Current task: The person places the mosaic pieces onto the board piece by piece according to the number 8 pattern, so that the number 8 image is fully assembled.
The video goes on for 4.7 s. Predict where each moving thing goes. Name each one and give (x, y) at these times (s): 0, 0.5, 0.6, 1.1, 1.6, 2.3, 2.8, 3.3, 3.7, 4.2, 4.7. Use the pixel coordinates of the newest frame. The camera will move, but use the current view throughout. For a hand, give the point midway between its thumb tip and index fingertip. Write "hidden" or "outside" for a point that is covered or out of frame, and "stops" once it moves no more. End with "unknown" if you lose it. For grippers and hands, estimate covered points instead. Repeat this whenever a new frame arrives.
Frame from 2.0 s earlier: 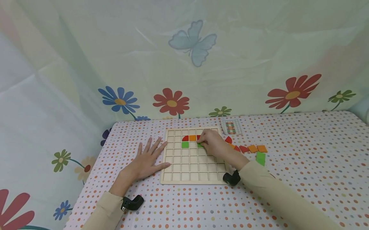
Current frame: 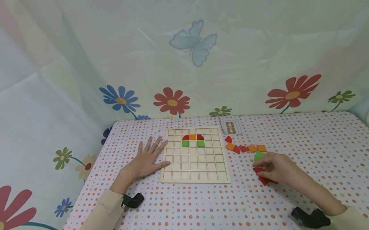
red quarter-circle tile: (258, 171) (256, 170) (255, 170) (227, 155) (216, 153) (201, 150) stops
right hand: (264, 171) (261, 173) (258, 172) (232, 160) (221, 155) (208, 148) (206, 148) (206, 149) (206, 150) (207, 150) (214, 149)

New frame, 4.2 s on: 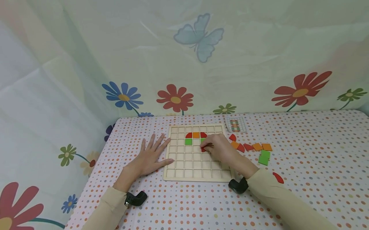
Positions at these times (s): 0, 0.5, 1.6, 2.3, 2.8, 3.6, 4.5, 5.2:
orange square tile: (267, 147) (267, 147) (267, 147) (267, 146) (236, 137) (195, 147) stops
right hand: (210, 148) (218, 148) (274, 147) (273, 146) (242, 138) (200, 148) (202, 147) (205, 151)

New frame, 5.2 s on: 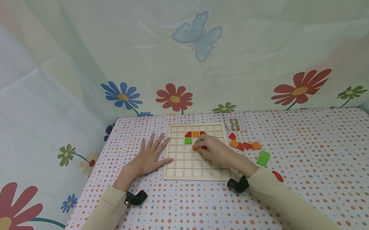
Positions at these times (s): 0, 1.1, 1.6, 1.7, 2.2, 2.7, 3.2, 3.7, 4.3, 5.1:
red quarter-circle tile: hidden (269, 176) (270, 177) (271, 177) (248, 165) (213, 158) (206, 158) (194, 148) (189, 147) (188, 147)
right hand: (205, 150) (270, 180) (273, 181) (273, 183) (249, 173) (216, 167) (209, 167) (200, 149) (195, 146) (194, 146)

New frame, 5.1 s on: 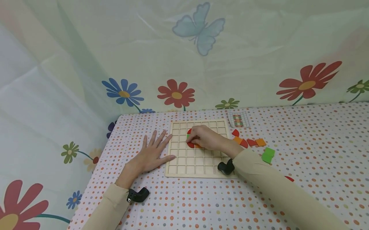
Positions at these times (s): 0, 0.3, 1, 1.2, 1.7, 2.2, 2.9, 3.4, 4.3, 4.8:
orange square tile: (261, 142) (261, 142) (261, 142) (261, 142) (261, 142) (261, 142) (261, 140) (262, 140) (201, 151) (199, 152)
right hand: (196, 143) (197, 144) (207, 173) (214, 180) (254, 167) (265, 149) (267, 141) (267, 141) (207, 151) (204, 153)

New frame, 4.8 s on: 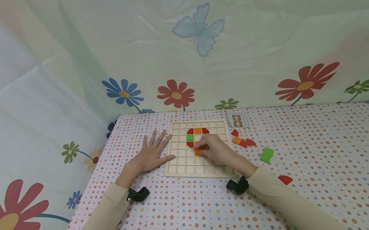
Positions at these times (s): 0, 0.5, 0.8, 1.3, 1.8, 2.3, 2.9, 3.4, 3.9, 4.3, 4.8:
red quarter-circle tile: (250, 142) (250, 142) (250, 142) (250, 142) (250, 141) (250, 140) (253, 140) (223, 141) (207, 151) stops
right hand: (204, 152) (204, 152) (204, 153) (217, 151) (255, 142) (256, 142) (258, 142) (230, 143) (213, 150) stops

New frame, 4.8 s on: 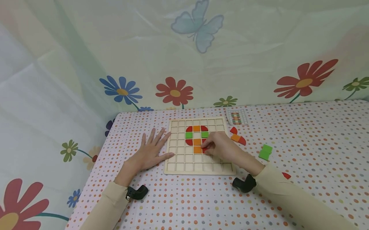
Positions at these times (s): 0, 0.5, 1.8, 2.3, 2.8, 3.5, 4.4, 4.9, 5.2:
red quarter-circle tile: (242, 141) (242, 141) (240, 139) (240, 140) (229, 140) (190, 147) (189, 151) stops
right hand: (211, 151) (223, 152) (246, 141) (247, 142) (236, 142) (199, 146) (196, 151) (196, 152) (197, 154)

